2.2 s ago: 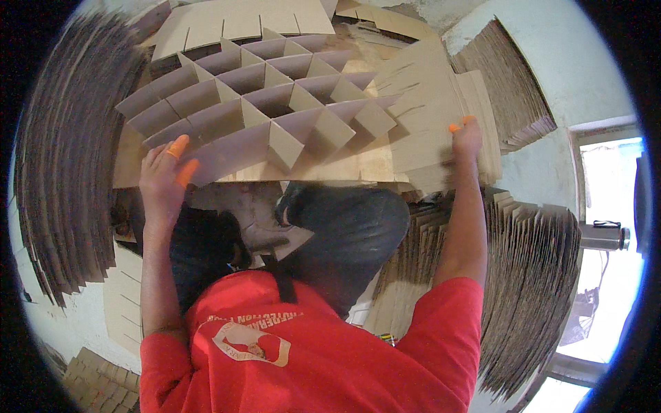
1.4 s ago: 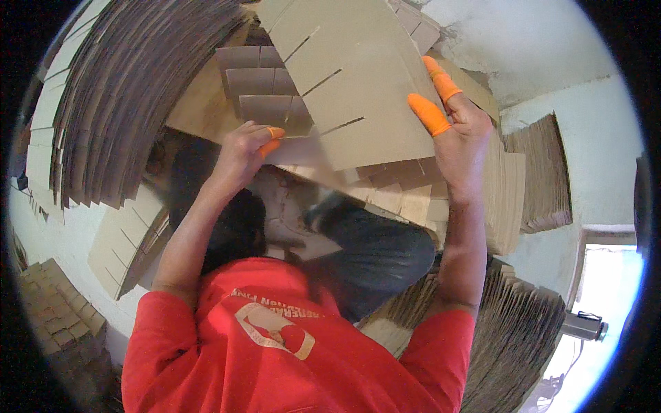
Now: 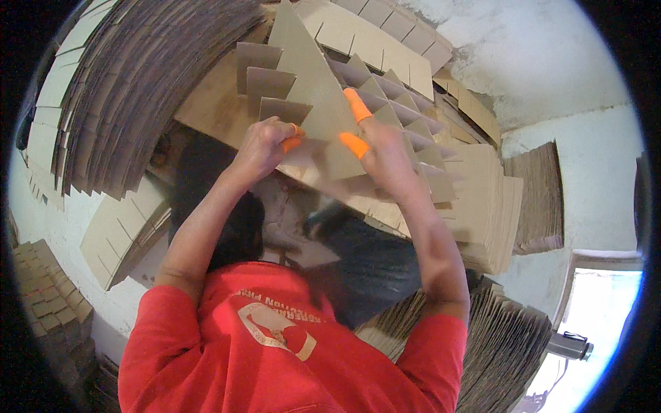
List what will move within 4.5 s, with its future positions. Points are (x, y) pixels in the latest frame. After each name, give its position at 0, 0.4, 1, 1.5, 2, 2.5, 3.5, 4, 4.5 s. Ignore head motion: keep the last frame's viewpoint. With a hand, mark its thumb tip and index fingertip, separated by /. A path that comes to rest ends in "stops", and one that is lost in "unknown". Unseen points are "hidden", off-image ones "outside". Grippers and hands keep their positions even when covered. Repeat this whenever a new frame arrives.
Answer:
assembled cardboard divider grid: (356, 114) (342, 110) (333, 112) (296, 32) outside outside hidden hidden hidden
short slotted cardboard sheet: (315, 93) (300, 96) hidden hidden hidden hidden hidden hidden hidden
short slotted cardboard sheet: hidden hidden hidden hidden (465, 190) (466, 201) (544, 183) (481, 141) (454, 134)
left hand: (295, 142)/(298, 134) (295, 143)/(299, 129) (316, 91)/(338, 66) (345, 78)/(366, 60) (93, 21)/(95, 14) (100, 27)/(98, 16) (308, 59)/(324, 39) (386, 78)/(399, 60) (385, 66)/(386, 65)
right hand: (344, 140)/(349, 95) (331, 158)/(327, 142) (362, 138)/(373, 123) (441, 143)/(446, 122) (493, 208)/(503, 204) (484, 222)/(486, 221) (521, 225)/(520, 218) (478, 163)/(478, 171) (448, 156)/(449, 155)

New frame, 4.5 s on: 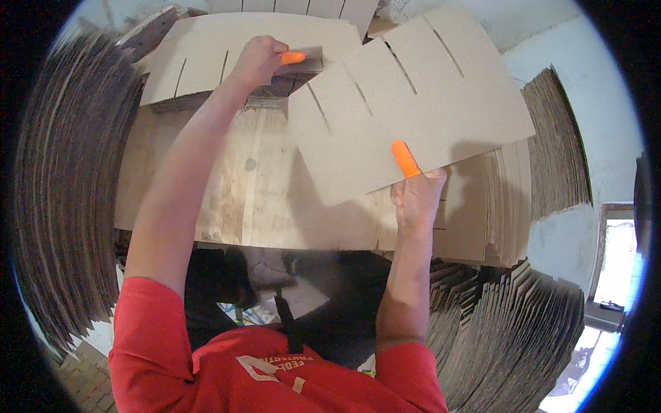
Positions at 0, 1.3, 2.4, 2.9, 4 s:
short slotted cardboard sheet: (408, 108) (399, 98) (408, 97) (407, 88) (384, 100)
long slotted cardboard strip: (248, 54) (270, 184) (267, 180) (270, 189) hidden
long slotted cardboard strip: hidden (244, 49) (237, 69) (245, 96) (272, 178)
left hand: (283, 59)/(284, 57) (304, 109)/(300, 69) (276, 73)/(282, 58) (288, 136)/(304, 116) (283, 67)/(290, 57)
right hand: (405, 151)/(406, 146) (374, 166)/(369, 149) (376, 164)/(376, 147) (371, 165)/(371, 162) (364, 177)/(363, 179)

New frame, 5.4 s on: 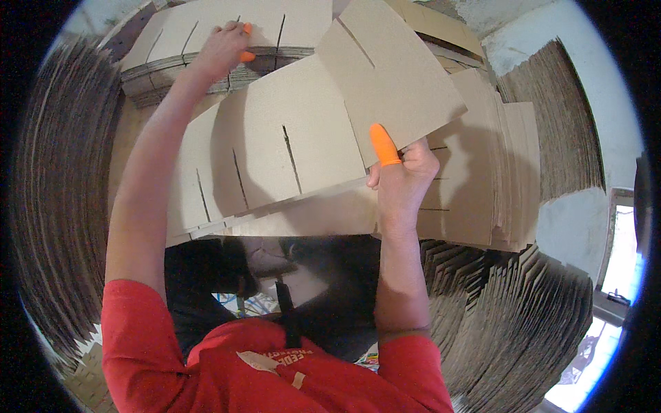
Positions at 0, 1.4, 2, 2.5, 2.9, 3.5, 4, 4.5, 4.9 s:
short slotted cardboard sheet: (387, 81) (375, 66) (360, 100) (346, 151) (342, 155) (363, 217) (363, 217) hidden hidden
long slotted cardboard strip: hidden hidden hidden (265, 249) (269, 248) (276, 249) (286, 222) (273, 243) (265, 253)
long slotted cardboard strip: hidden hidden hidden (250, 228) (236, 207) (217, 277) (217, 277) (217, 277) (226, 230)
long slotted cardboard strip: (268, 150) (258, 180) (219, 206) (183, 232) stops
long slotted cardboard strip: (227, 26) (203, 59) (197, 121) (151, 180) stops
short slotted cardboard sheet: (460, 170) (460, 170) (460, 170) (460, 170) (460, 170) (462, 153) (542, 120) (398, 118) (411, 120)
left hand: (243, 50)/(246, 34) (283, 67)/(285, 53) (201, 106)/(206, 69) (136, 266)/(108, 247) (127, 231)/(118, 203) (132, 251)/(99, 216) (214, 235)/(212, 219) (217, 238)/(216, 225) (224, 230)/(216, 209)
right hand: (375, 137)/(380, 129) (364, 129)/(401, 102) (283, 71)/(274, 45) (406, 121)/(425, 90) (377, 192)/(411, 160) (485, 187)/(503, 179) (553, 169)/(572, 158) (489, 159)/(512, 99) (482, 152)/(509, 91)

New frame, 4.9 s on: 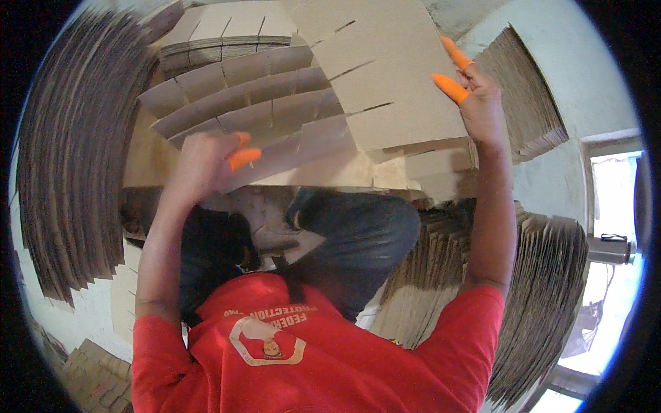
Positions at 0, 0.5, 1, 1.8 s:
long slotted cardboard strip: (268, 119) (281, 111) (285, 120) (285, 120)
long slotted cardboard strip: (227, 74) (227, 74) (227, 74) (205, 80)
short slotted cardboard sheet: (387, 67) (384, 66) (366, 72) (345, 77)
left hand: (250, 155)/(244, 139) (287, 129)/(282, 115) (278, 103)/(274, 96) (243, 67)/(242, 57)
right hand: (435, 79)/(445, 40) (432, 77)/(439, 39) (418, 80)/(423, 41) (400, 90)/(395, 51)

